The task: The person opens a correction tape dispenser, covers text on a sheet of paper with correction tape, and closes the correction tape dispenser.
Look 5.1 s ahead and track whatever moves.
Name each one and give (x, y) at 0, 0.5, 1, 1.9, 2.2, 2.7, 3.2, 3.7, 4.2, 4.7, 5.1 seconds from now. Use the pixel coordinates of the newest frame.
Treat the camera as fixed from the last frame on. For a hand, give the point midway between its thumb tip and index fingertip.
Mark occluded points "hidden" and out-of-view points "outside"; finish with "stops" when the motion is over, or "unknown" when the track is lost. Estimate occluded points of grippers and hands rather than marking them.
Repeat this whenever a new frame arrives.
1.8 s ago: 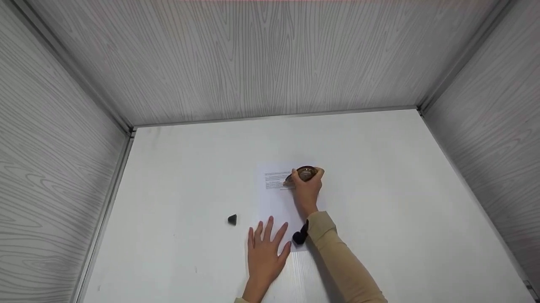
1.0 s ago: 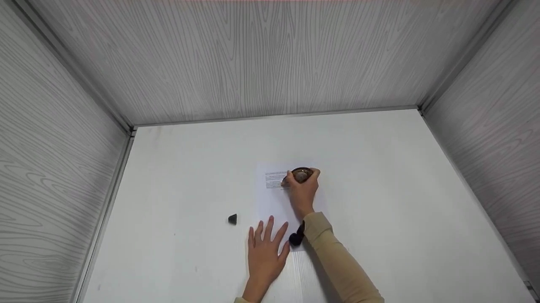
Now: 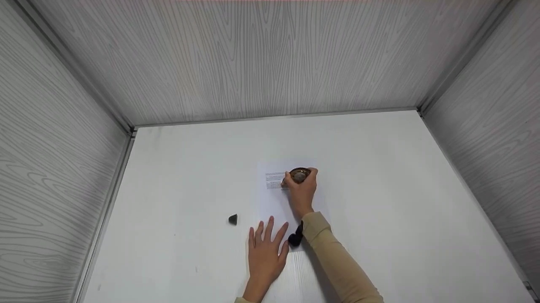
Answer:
correction tape dispenser: (298, 176) (298, 175) (298, 175) (303, 175) (304, 175) (307, 174) (307, 174) (312, 175) stops
right hand: (292, 166) (291, 166) (292, 165) (297, 165) (298, 165) (301, 165) (301, 165) (307, 165) stops

